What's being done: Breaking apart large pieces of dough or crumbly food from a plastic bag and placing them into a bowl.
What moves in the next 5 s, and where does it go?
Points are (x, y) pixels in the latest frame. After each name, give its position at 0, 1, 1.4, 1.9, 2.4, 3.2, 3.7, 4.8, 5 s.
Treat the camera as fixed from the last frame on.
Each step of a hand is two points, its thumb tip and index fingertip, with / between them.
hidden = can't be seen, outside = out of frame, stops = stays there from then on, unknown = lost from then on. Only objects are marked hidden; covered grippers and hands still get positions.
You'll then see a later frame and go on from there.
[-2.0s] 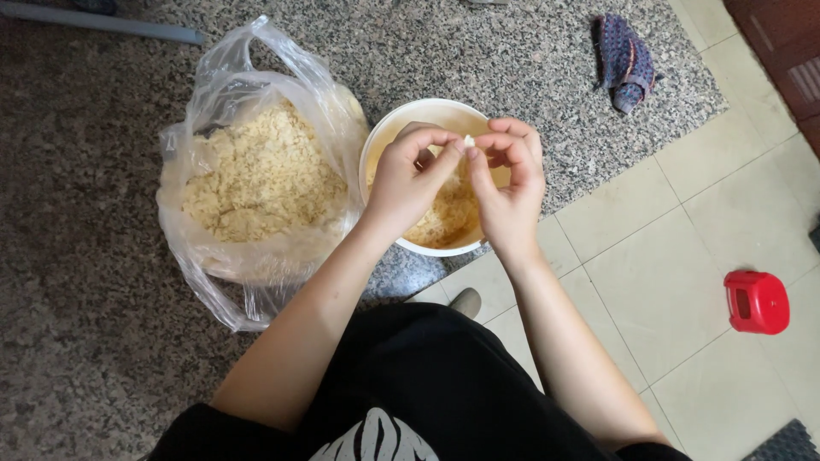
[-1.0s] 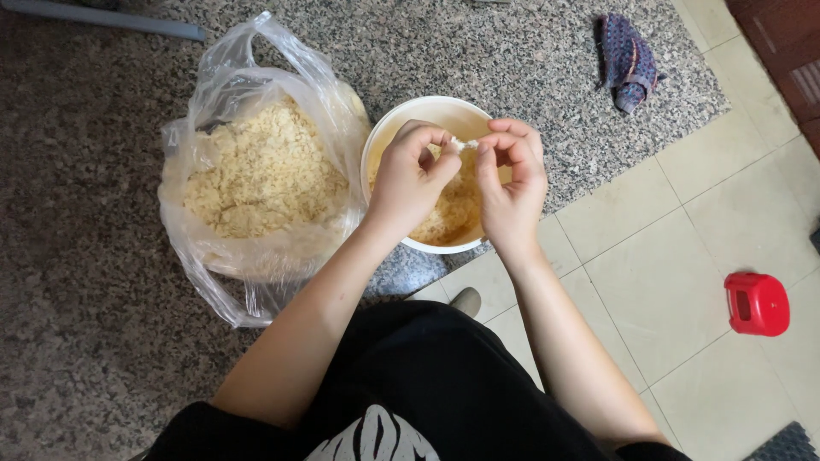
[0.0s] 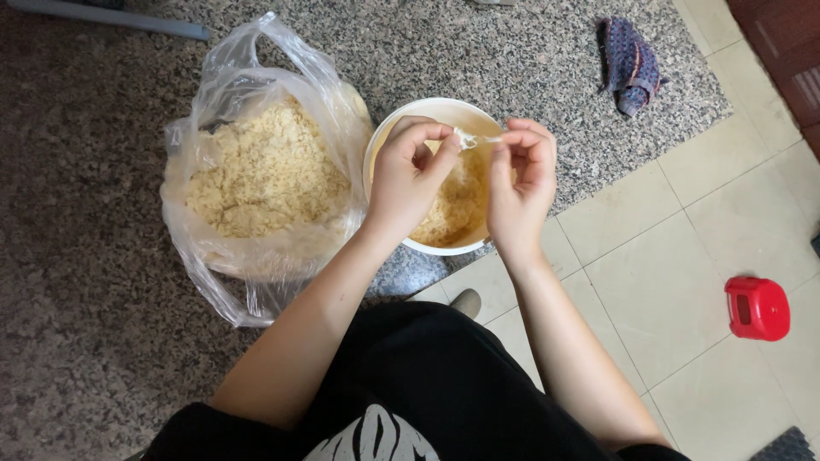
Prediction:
left hand: (457, 142)/(453, 140) (460, 144)/(459, 141) (461, 147)/(459, 142) (463, 148)/(458, 143) (462, 146)/(459, 142) (456, 154)/(462, 141) (388, 162)/(388, 147) (290, 132)/(314, 116) (301, 116)/(309, 115)
right hand: (500, 145)/(504, 140) (494, 145)/(494, 147) (482, 150)/(484, 151) (479, 150)/(482, 152) (472, 153)/(475, 152) (478, 154)/(488, 144) (477, 164)/(471, 161) stops

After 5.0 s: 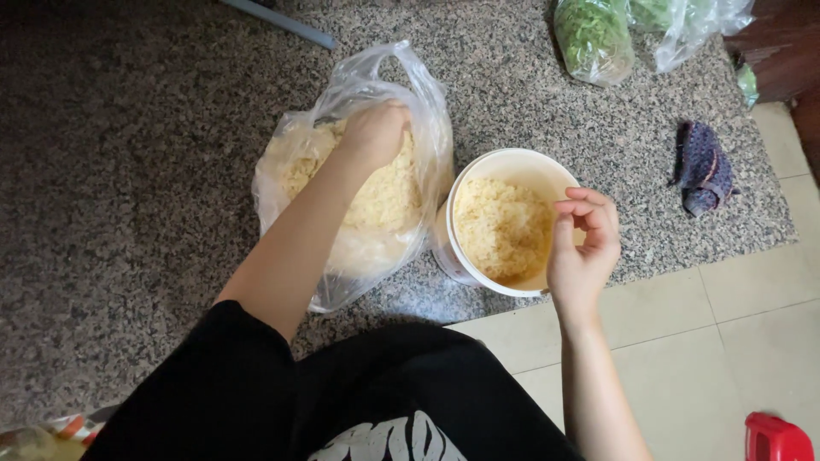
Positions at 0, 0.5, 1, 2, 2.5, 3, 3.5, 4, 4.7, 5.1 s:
small pale clump of shredded food: hidden hidden hidden hidden (488, 173) (545, 193) (549, 197) (560, 203) (552, 196) (551, 194)
left hand: (398, 129)/(404, 129) (400, 137)/(393, 130) (383, 170)/(379, 165) (354, 175)/(349, 176) (480, 173)/(480, 167) (535, 198)/(533, 191) (402, 172)/(396, 159) (555, 195)/(530, 226) (544, 186)/(541, 202) (542, 182)/(540, 197)
right hand: (564, 211)/(558, 210) (564, 210)/(559, 210) (565, 210)/(558, 209) (564, 207)/(559, 208) (563, 208)/(559, 200) (542, 211)/(549, 205) (551, 205)/(554, 204) (552, 208)/(559, 196) (564, 205)/(569, 203) (595, 204)/(594, 205)

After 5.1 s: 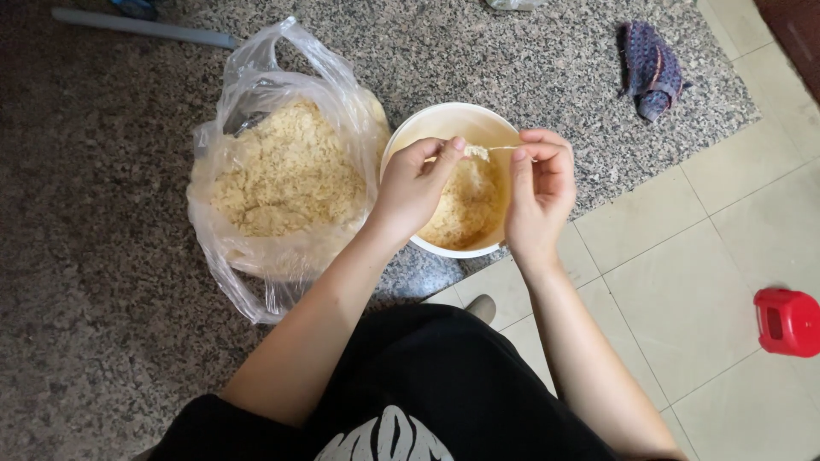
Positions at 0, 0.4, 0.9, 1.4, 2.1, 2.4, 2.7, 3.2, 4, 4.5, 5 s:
left hand: (461, 143)/(468, 157) (460, 146)/(464, 152) (462, 149)/(466, 160) (468, 153)/(464, 161) (476, 164)/(474, 157) (470, 162)/(468, 156) (469, 163)/(469, 158) (478, 169)/(464, 162) (316, 192)/(310, 185) (309, 188)/(300, 184) (291, 178)/(281, 175)
right hand: (521, 151)/(521, 153) (492, 163)/(495, 130) (499, 158)/(514, 144) (497, 156)/(499, 156) (482, 164)/(487, 159) (499, 157)/(503, 154) (481, 168)/(485, 154) (490, 160)/(492, 153) (490, 164)/(489, 161) stops

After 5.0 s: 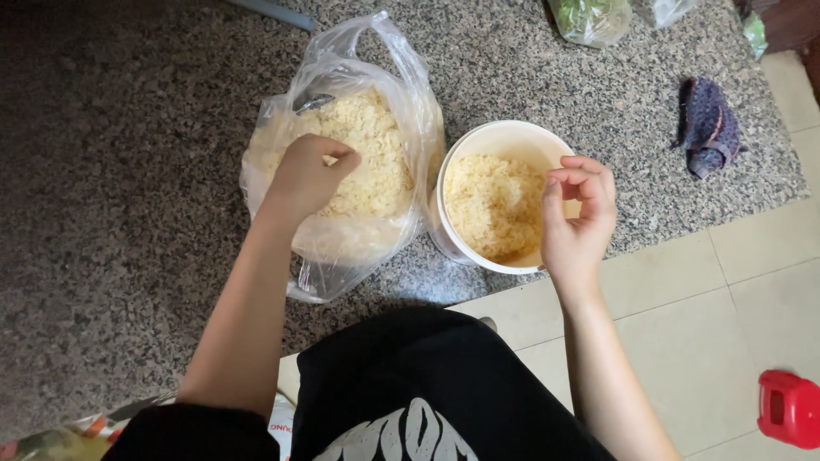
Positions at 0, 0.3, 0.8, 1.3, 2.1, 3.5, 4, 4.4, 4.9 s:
small pale clump of shredded food: hidden (436, 136) (551, 160) (547, 162) (543, 160) (539, 158) (546, 165) (544, 170) (540, 163)
left hand: (354, 160)/(343, 155) (428, 129)/(432, 131) (546, 164)/(543, 158) (535, 159)/(530, 157) (535, 157)/(532, 153) (532, 156)/(530, 152) (539, 177)/(537, 166) (535, 180)/(530, 168) (533, 171)/(531, 163)
right hand: (553, 183)/(553, 180) (549, 181)/(547, 180) (552, 178)/(557, 176) (570, 179)/(571, 181) (558, 178)/(562, 178) (576, 175)/(573, 177) (551, 182)/(555, 179) (559, 183)/(562, 181) (571, 179)/(582, 167)

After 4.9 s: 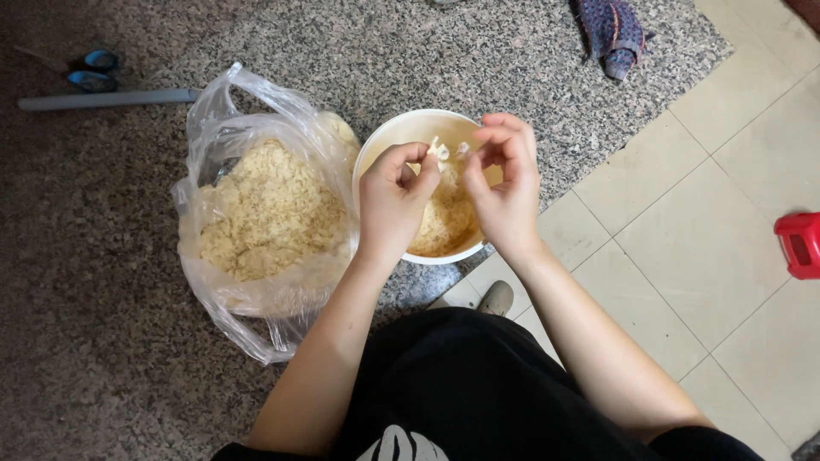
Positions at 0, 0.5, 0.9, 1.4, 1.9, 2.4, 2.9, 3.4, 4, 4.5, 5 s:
left hand: (435, 161)/(432, 154) (441, 166)/(437, 156) (442, 171)/(436, 165) (437, 170)/(432, 158) (431, 162)/(426, 157) (443, 168)/(438, 155) (434, 160)/(432, 150) (423, 162)/(421, 153) (272, 208)/(276, 185) (438, 169)/(434, 155) (439, 167)/(432, 162)
right hand: (472, 155)/(476, 140) (455, 165)/(460, 162) (450, 172)/(455, 167) (477, 157)/(479, 154) (484, 148)/(486, 142) (456, 165)/(458, 160) (463, 163)/(465, 158) stops

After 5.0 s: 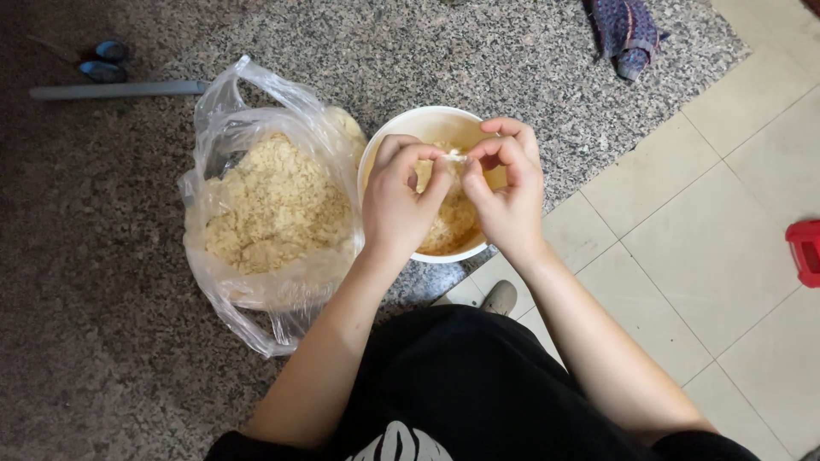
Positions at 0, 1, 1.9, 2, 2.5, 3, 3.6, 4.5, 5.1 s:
small pale clump of shredded food: (455, 156) (454, 155) (439, 150) (441, 148) (455, 161) stops
right hand: (470, 164)/(475, 160) (462, 164)/(465, 157) (500, 150)/(497, 152) (492, 151)/(491, 150) (464, 165)/(466, 162) (498, 153)/(496, 158) (458, 162)/(460, 158) (482, 147)/(482, 147) (465, 160)/(467, 160)

